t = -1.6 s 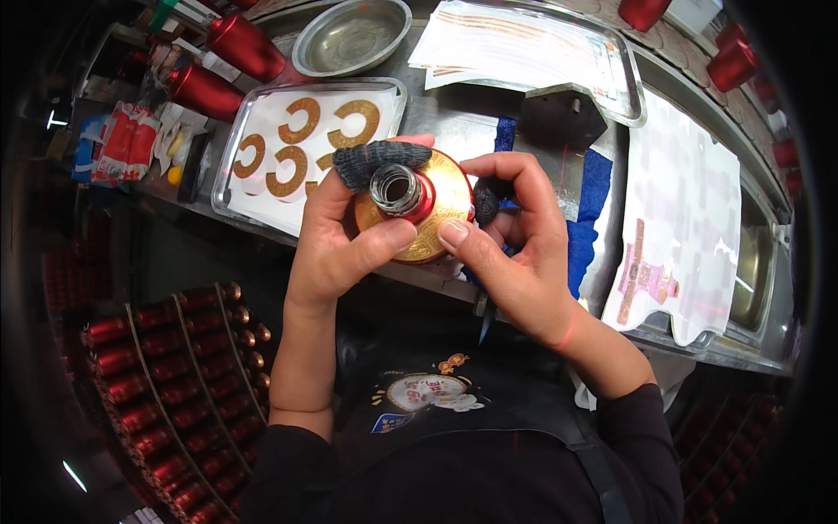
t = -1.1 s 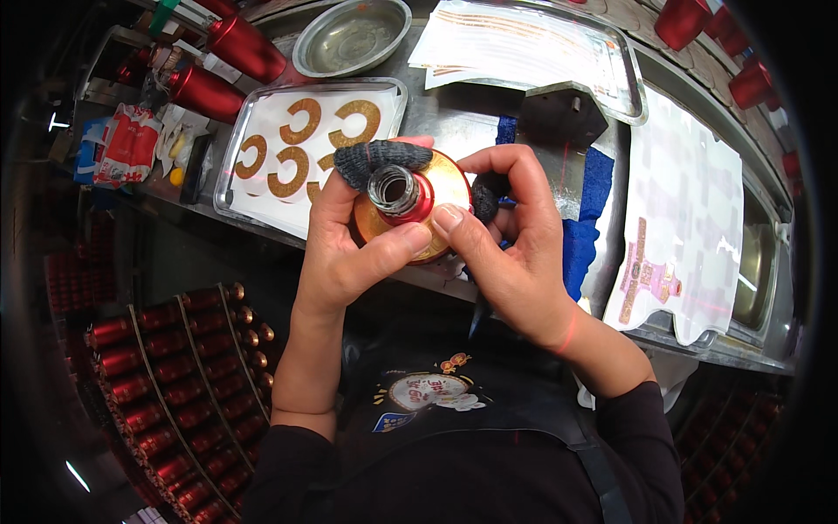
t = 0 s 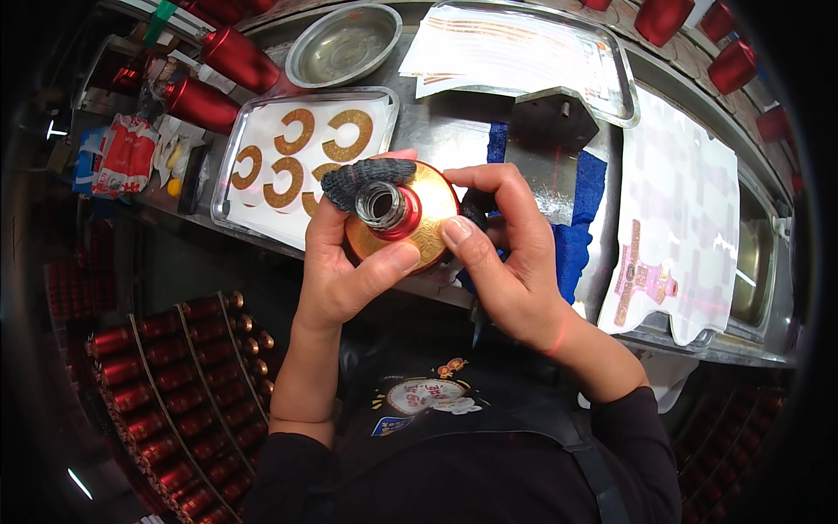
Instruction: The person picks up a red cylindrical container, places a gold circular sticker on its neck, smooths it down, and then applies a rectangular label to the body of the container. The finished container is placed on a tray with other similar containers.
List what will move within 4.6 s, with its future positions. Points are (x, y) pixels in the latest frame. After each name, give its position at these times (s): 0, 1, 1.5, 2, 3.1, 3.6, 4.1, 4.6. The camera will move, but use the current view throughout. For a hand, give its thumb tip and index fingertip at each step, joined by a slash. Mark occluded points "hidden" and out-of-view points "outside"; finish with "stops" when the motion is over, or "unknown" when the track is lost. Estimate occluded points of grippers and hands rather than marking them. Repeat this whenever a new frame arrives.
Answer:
red metallic bottle: (399, 215) (411, 217) (417, 213) (408, 216) stops
dark blue squeegee card: (478, 324) (492, 246) (530, 197) (543, 221) (499, 281) (475, 292) (461, 312) (461, 293)
gold ring sticker: (436, 207) (449, 200) (456, 214) (446, 211) (438, 197) (442, 198) (437, 238) (441, 196)
left hand: (411, 251)/(397, 157) (438, 280)/(406, 163) (444, 278)/(412, 169) (424, 243)/(395, 156) (428, 208)/(391, 157) (431, 212)/(398, 158) (414, 232)/(396, 152) (419, 229)/(398, 153)
right hand: (438, 229)/(451, 183) (485, 243)/(501, 212) (503, 174)/(523, 147) (526, 159)/(516, 166) (464, 215)/(466, 197) (456, 228)/(470, 215) (457, 250)/(473, 240) (438, 228)/(461, 192)

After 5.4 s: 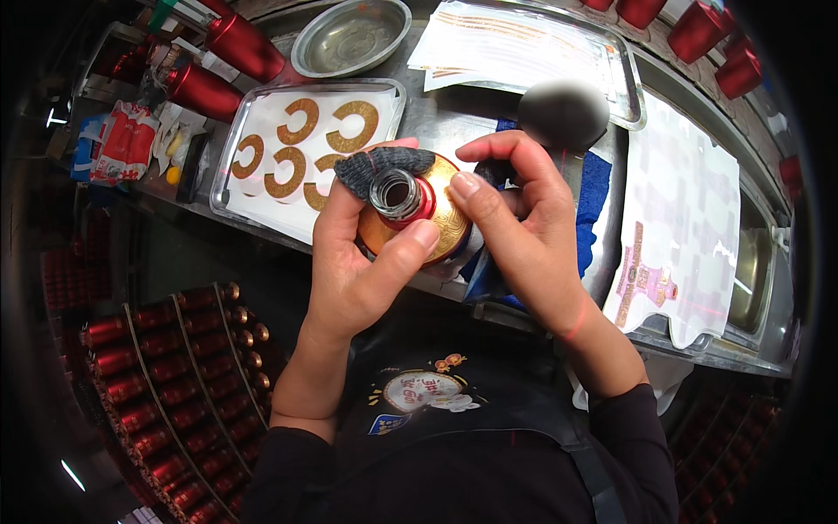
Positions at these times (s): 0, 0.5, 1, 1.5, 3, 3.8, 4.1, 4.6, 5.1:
dark blue squeegee card: (479, 278) (490, 288) (498, 290) (487, 278) (484, 305) (490, 295) (522, 222) (533, 212) (505, 218)
gold ring sticker: (444, 207) (448, 204) (448, 196) (446, 218) (448, 202) (446, 181) (448, 208) (455, 210) (453, 212)
left hand: (427, 229)/(406, 145) (425, 231)/(405, 145) (430, 235)/(407, 144) (431, 233)/(408, 147) (439, 232)/(412, 149) (442, 201)/(416, 150) (440, 256)/(397, 147) (438, 270)/(406, 162) (443, 261)/(405, 158)
right hand: (449, 190)/(463, 157) (464, 198)/(462, 165) (461, 208)/(461, 163) (442, 196)/(457, 159) (465, 226)/(477, 210) (472, 212)/(480, 191) (531, 187)/(522, 169) (497, 192)/(510, 160) (505, 220)/(505, 202)

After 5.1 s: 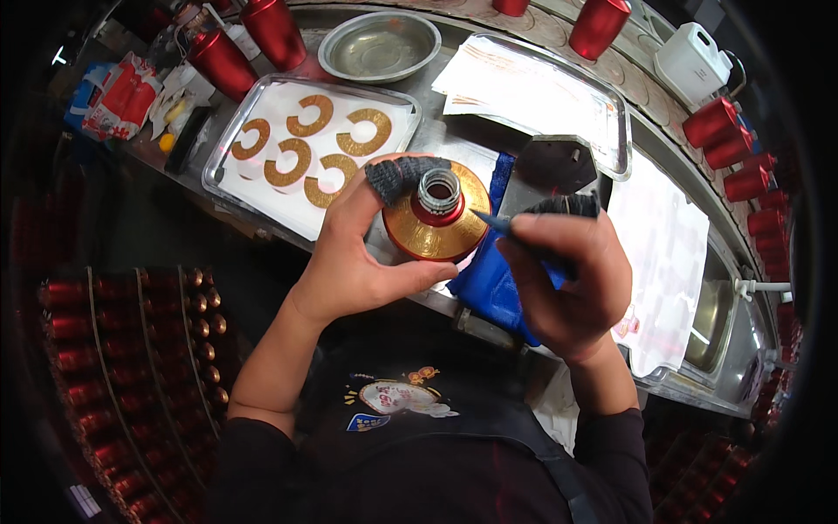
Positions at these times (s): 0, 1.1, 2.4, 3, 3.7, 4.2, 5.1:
red metallic bottle: (437, 211) (462, 205) (470, 208) (470, 219) (464, 207) (443, 212) (441, 214)
dark blue squeegee card: (517, 234) (475, 247) (485, 249) (480, 259) (469, 250) (488, 253) (528, 200)
gold ring sticker: (465, 225) (488, 207) (451, 211) (448, 232) (492, 206) (475, 203) (467, 220)
left hand: (447, 269)/(431, 169) (488, 231)/(436, 170) (480, 257)/(463, 167) (493, 272)/(461, 177) (477, 250)/(449, 173) (473, 249)/(427, 179) (440, 265)/(420, 167)
right hand: (515, 237)/(523, 220) (489, 260)/(468, 249) (484, 261)/(481, 249) (482, 270)/(474, 256) (464, 268)/(459, 252) (490, 270)/(493, 247) (503, 178)/(517, 160)

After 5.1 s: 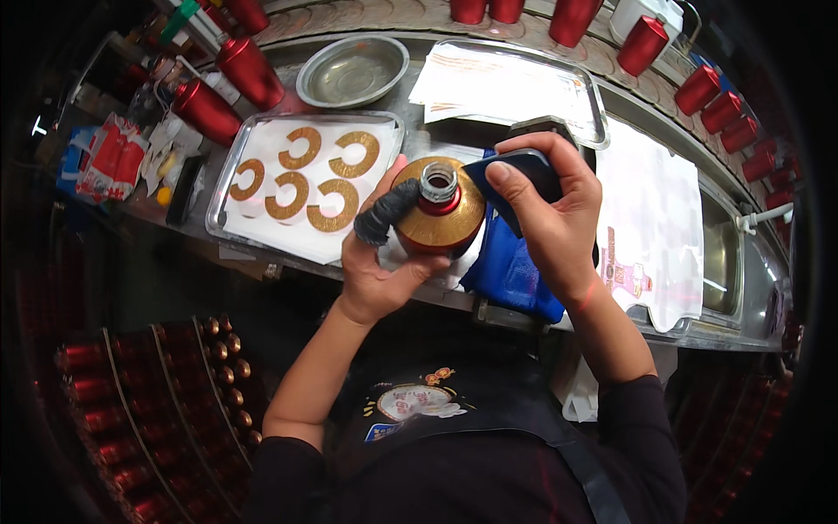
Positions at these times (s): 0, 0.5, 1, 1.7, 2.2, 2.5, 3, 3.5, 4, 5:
red metallic bottle: (439, 212) (443, 211) (428, 220) (441, 233) (452, 240) (457, 214) (466, 178) (433, 188) (532, 227) (530, 233)
dark blue squeegee card: (515, 181) (524, 217) (477, 150) (471, 130) (468, 153) (508, 198) (493, 224) (560, 292) (595, 333) (596, 305)
gold ring sticker: (463, 214) (452, 221) (463, 217) (462, 208) (436, 239) (443, 227) (464, 192) (461, 191) (491, 177) (544, 155)
left hand: (447, 261)/(411, 173) (476, 266)/(406, 184) (446, 270)/(418, 163) (447, 278)/(420, 157) (448, 288)/(434, 168) (464, 263)/(430, 170) (492, 216)/(423, 152) (476, 234)/(425, 174) (580, 191)/(509, 156) (545, 211)/(497, 149)
right hand: (488, 166)/(497, 147) (501, 206)/(510, 185) (457, 149)/(465, 136) (435, 138)/(436, 124) (439, 142)/(445, 123) (498, 215)/(491, 196) (463, 241)/(455, 236) (463, 262)/(450, 248) (551, 331)/(585, 254) (547, 322)/(568, 258)

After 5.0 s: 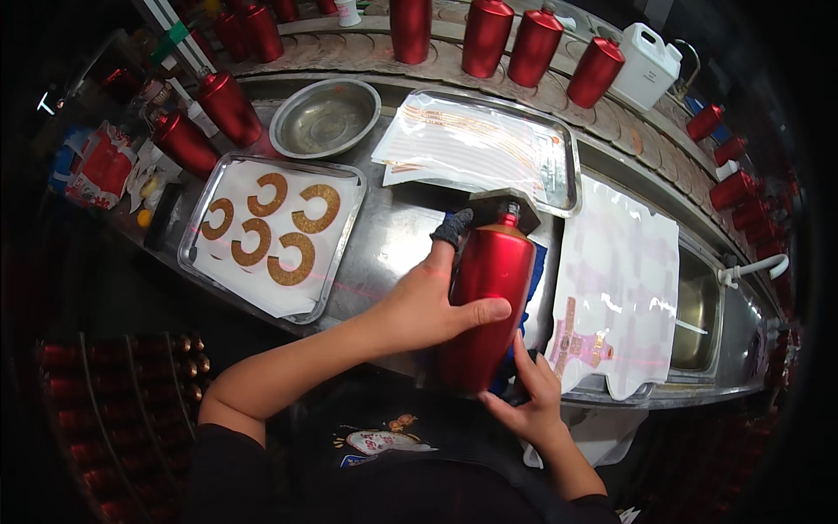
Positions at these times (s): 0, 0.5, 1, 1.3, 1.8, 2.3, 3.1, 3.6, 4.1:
red metallic bottle: (487, 299) (482, 322) (482, 322) (482, 322) (482, 322) (482, 322) (489, 283) stops
dark blue squeegee card: (545, 379) (548, 365) (590, 265) (624, 378) (511, 438) (515, 435) (518, 437) (517, 436) hidden
thin gold strip label: hidden hidden hidden (584, 286) (481, 377) stops
left hand: (496, 289)/(456, 216) (400, 117)/(379, 99) (529, 142)/(520, 115) (550, 271)/(550, 201) (446, 367)/(428, 338) (451, 383)/(452, 313) (451, 365)/(447, 302) (441, 352)/(442, 300) (456, 364)/(447, 303)
right hand: (493, 390)/(520, 331) (542, 347)/(563, 308) (581, 214)/(593, 156) (607, 309)/(597, 313) (506, 387)/(511, 392) (513, 379)/(516, 386) (520, 385)/(521, 392) (521, 381)/(520, 389) unknown

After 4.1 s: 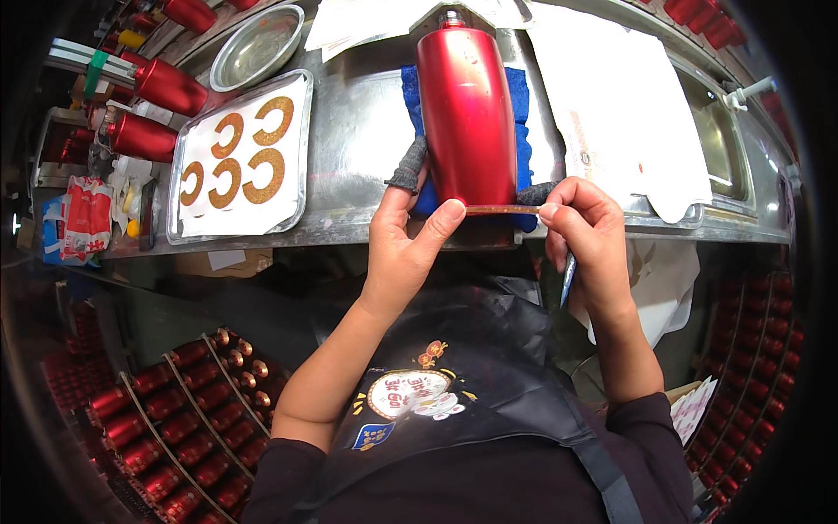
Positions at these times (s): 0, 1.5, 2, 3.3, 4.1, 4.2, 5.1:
dark blue squeegee card: hidden (552, 268) (571, 284) (571, 280) (556, 269) (553, 270) (560, 267)
thin gold strip label: (501, 210) (483, 208) (493, 210) (491, 208) (542, 201) (495, 208) (491, 206)
left hand: (461, 201)/(430, 144) (471, 235)/(487, 208) (449, 249)/(441, 209) (451, 248)/(439, 207) (483, 217)/(491, 186) (476, 214)/(481, 160) (480, 221)/(494, 197)

